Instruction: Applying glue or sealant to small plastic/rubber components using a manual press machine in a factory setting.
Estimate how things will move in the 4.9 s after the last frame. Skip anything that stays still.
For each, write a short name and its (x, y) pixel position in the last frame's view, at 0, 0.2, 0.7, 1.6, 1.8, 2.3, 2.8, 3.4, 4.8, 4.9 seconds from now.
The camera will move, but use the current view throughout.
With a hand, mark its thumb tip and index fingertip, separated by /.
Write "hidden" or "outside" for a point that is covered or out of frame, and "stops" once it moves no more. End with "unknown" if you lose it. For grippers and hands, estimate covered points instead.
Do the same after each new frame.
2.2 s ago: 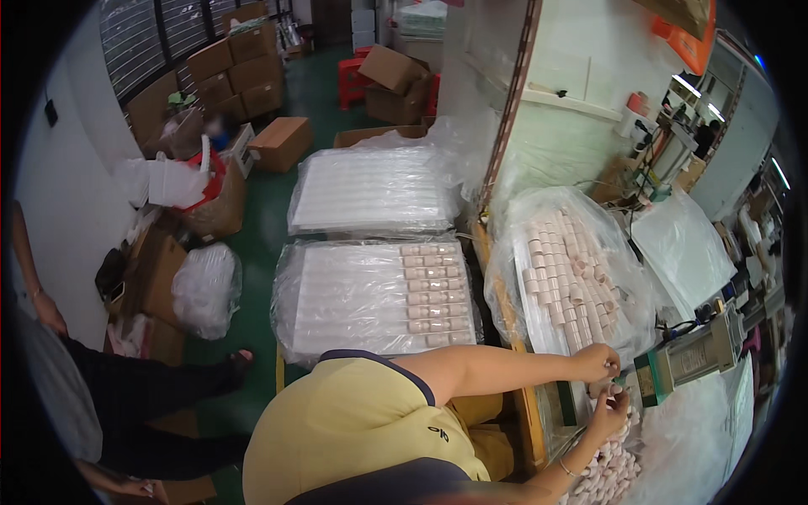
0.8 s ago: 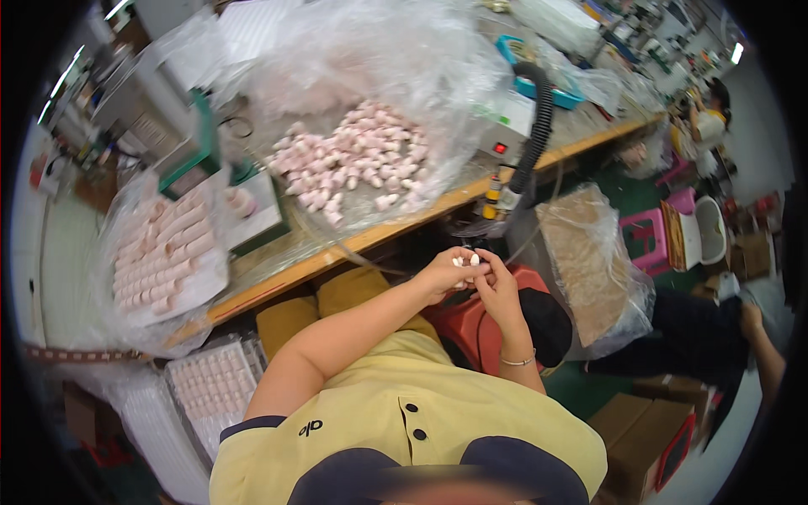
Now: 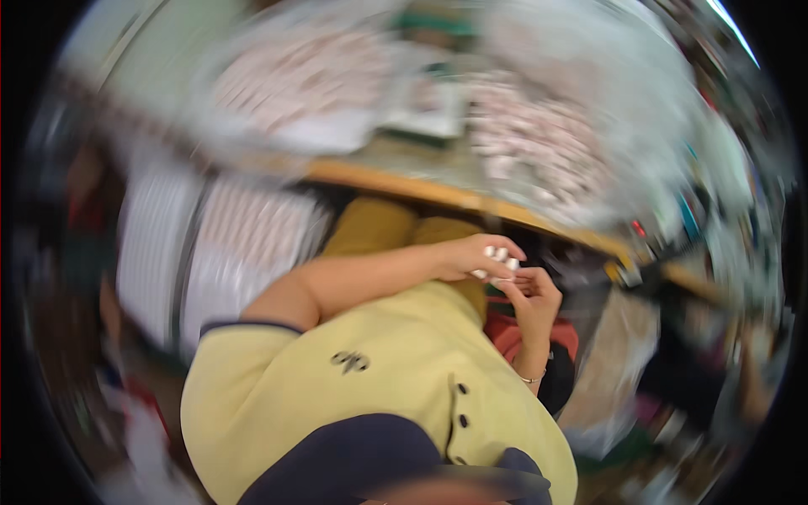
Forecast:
bunch of pink dropper caps: (497, 260) (325, 247) (202, 254) hidden hidden hidden hidden hidden hidden hidden
pink plastic sleeve: hidden hidden hidden hidden hidden hidden hidden (320, 108) (441, 156) (441, 157)
pink insert with white bulb: hidden hidden hidden hidden hidden hidden (527, 168) (553, 175) (466, 159) (466, 160)
left hand: (511, 276)/(519, 262) (338, 257)/(339, 230) (207, 256)/(197, 246) (206, 264)/(194, 258) (210, 259)/(197, 253) (214, 249)/(192, 247) (318, 118)/(310, 89) (314, 129)/(322, 113) (431, 165)/(438, 151) (431, 168)/(436, 153)
right hand: (502, 282)/(514, 276) (423, 252)/(430, 240) (439, 244)/(442, 240) (457, 233)/(465, 232) (473, 221)/(481, 221) (519, 175)/(538, 157) (513, 173)/(527, 169) (543, 173)/(555, 170) (450, 176)/(457, 159) (449, 177)/(457, 162)

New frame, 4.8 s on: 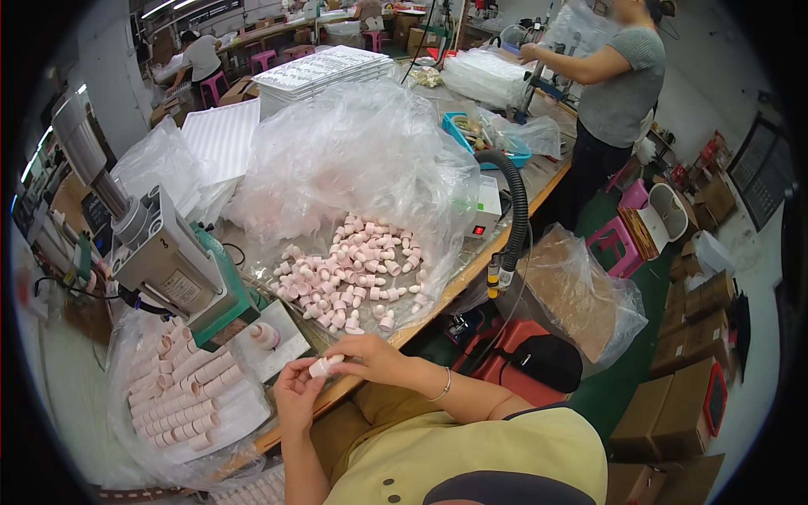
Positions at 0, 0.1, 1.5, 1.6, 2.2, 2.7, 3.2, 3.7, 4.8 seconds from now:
pink dropper cap with white bulb: (260, 333) (260, 333) (215, 394) (219, 395) (211, 390) (284, 391) (295, 385) (309, 406) (320, 408)
pink plastic sleeve: (318, 369) (319, 368) (260, 336) stops
pink insert with white bulb: (333, 361) (334, 361) (254, 331) stops
pink plastic sleeve: hidden hidden (216, 383) (216, 383) (214, 381) (297, 375) (311, 373) (312, 384) (321, 391)
pink insert with white bulb: hidden hidden hidden hidden (383, 318) (326, 347) (319, 369) (318, 386) (323, 391)
left hand: (319, 376)/(312, 361) (321, 377)/(313, 362) (221, 387)/(208, 375) (225, 391)/(212, 377) (221, 391)/(209, 380) (307, 385)/(296, 365) (306, 376)/(310, 370) (296, 380)/(313, 381) (310, 381)/(330, 388)
right hand: (337, 371)/(328, 357) (337, 372)/(330, 358) (326, 330)/(327, 307) (346, 330)/(348, 311) (394, 320)/(390, 312) (336, 355)/(323, 336) (329, 378)/(317, 363) (330, 385)/(318, 376) (340, 388)/(324, 380)

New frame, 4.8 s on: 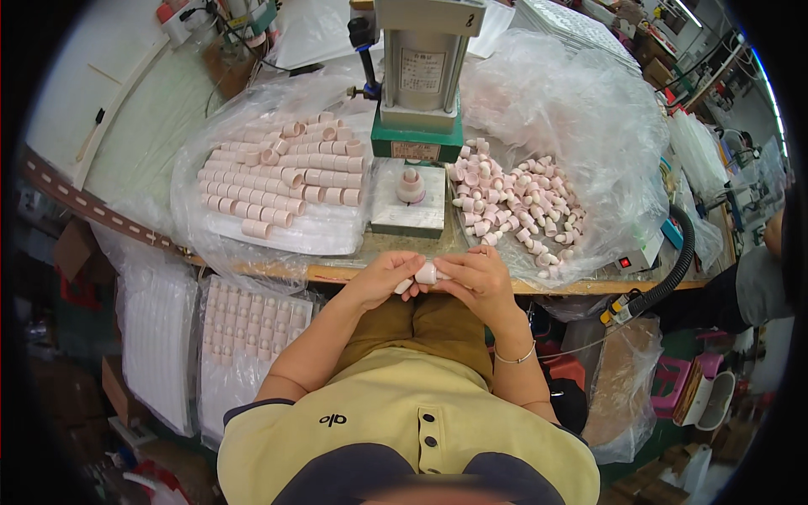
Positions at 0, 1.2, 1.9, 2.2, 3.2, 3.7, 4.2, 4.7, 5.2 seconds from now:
pink dropper cap with white bulb: (404, 285) (384, 167) (233, 221) (262, 228) (376, 256) (404, 267) (353, 186) (443, 275) (574, 336)
pink plastic sleeve: (410, 184) (398, 170) (246, 215) hidden hidden hidden (354, 171) hidden hidden
pink insert with white bulb: (410, 175) hidden hidden hidden (382, 234) (391, 241) (353, 170) hidden hidden
pink plastic sleeve: (425, 273) (413, 184) (410, 185) (410, 185) (410, 185) (410, 185) (371, 175) (460, 277) (579, 335)
pink insert with white bulb: (439, 274) (415, 174) (410, 175) (410, 175) (410, 175) (410, 175) (370, 171) (465, 274) (582, 335)
pink plastic sleeve: (256, 229) (256, 229) (259, 228) (261, 228) (396, 260) (426, 253) (410, 188) stops
pink insert with white bulb: hidden hidden hidden (543, 255) (413, 250) (442, 255) (422, 183) (409, 175) (409, 175)
left hand: (420, 257)/(429, 277) (400, 165)/(401, 161) (242, 219)/(239, 201) (260, 232)/(264, 220) (396, 234)/(412, 243) (417, 243)/(420, 246) (387, 187)/(359, 149) (466, 298)/(461, 229) (573, 347)/(584, 315)
right hand: (442, 283)/(440, 266) (429, 183)/(436, 169) (478, 223)/(497, 197) (535, 261)/(546, 250) (421, 263)/(419, 243) (434, 263)/(439, 242) (416, 190)/(417, 172) (471, 276)/(472, 267) (589, 333)/(577, 330)

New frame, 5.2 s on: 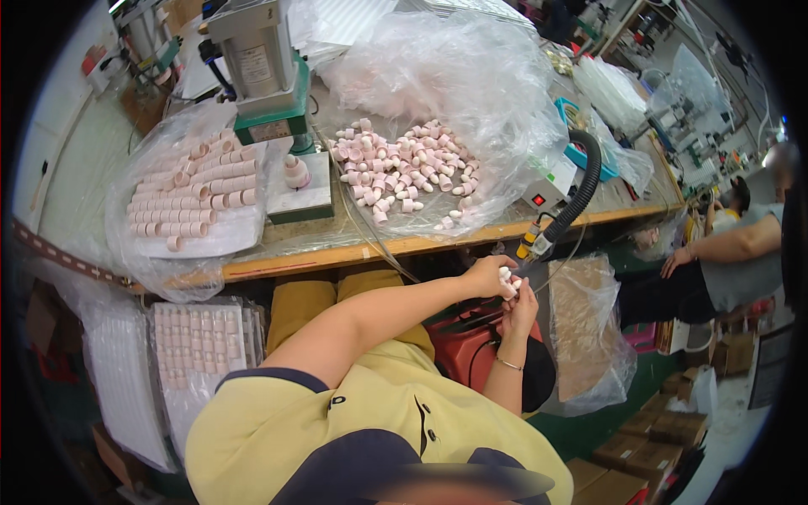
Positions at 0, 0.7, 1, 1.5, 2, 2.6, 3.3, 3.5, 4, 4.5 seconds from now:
pink dropper cap with white bulb: (508, 285) (223, 359) (196, 383) hidden hidden hidden hidden hidden hidden hidden
pink plastic sleeve: (513, 283) (227, 354) hidden hidden hidden hidden hidden hidden hidden hidden
pink plastic sleeve: (174, 242) (174, 242) (174, 242) (174, 242) (177, 238) (302, 225) (330, 226) (320, 231) (329, 234) (331, 228)
pink insert with white bulb: hidden hidden hidden (424, 195) (430, 202) (331, 216) (344, 223) (330, 227) (338, 233) (348, 227)
left hand: (509, 296)/(514, 263) (243, 358)/(227, 345) (204, 382)/(191, 374) (188, 381)/(176, 381) (181, 257)/(181, 239) (291, 223)/(298, 210) (322, 214)/(333, 222) (312, 212)/(323, 229) (323, 219)/(334, 230) (329, 229)/(334, 222)
right hand: (524, 279)/(511, 279) (457, 240)/(447, 238) (428, 220)/(417, 219) (419, 202)/(423, 191) (422, 206)/(430, 194) (339, 226)/(339, 204) (343, 233)/(344, 214) (340, 238)/(336, 220) (349, 242)/(345, 224) (348, 236)/(350, 219)

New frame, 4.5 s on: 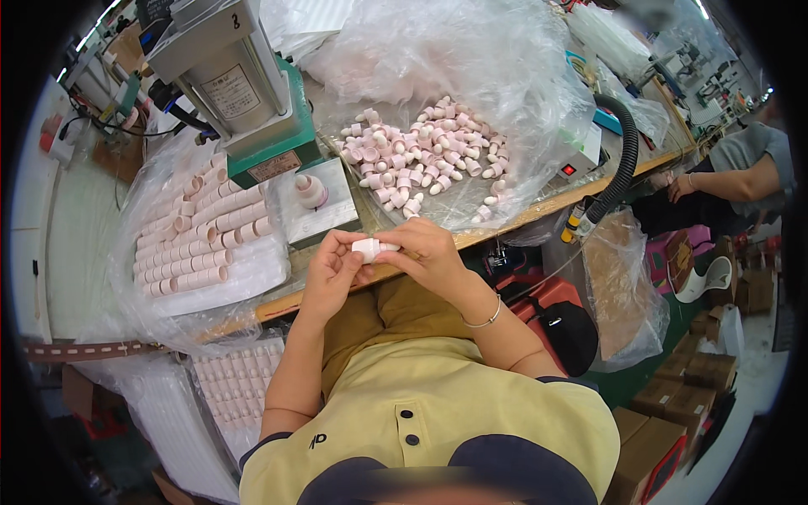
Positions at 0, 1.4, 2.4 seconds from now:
left hand: (361, 251)/(364, 241) (354, 250)/(363, 248) (360, 274)/(356, 253)

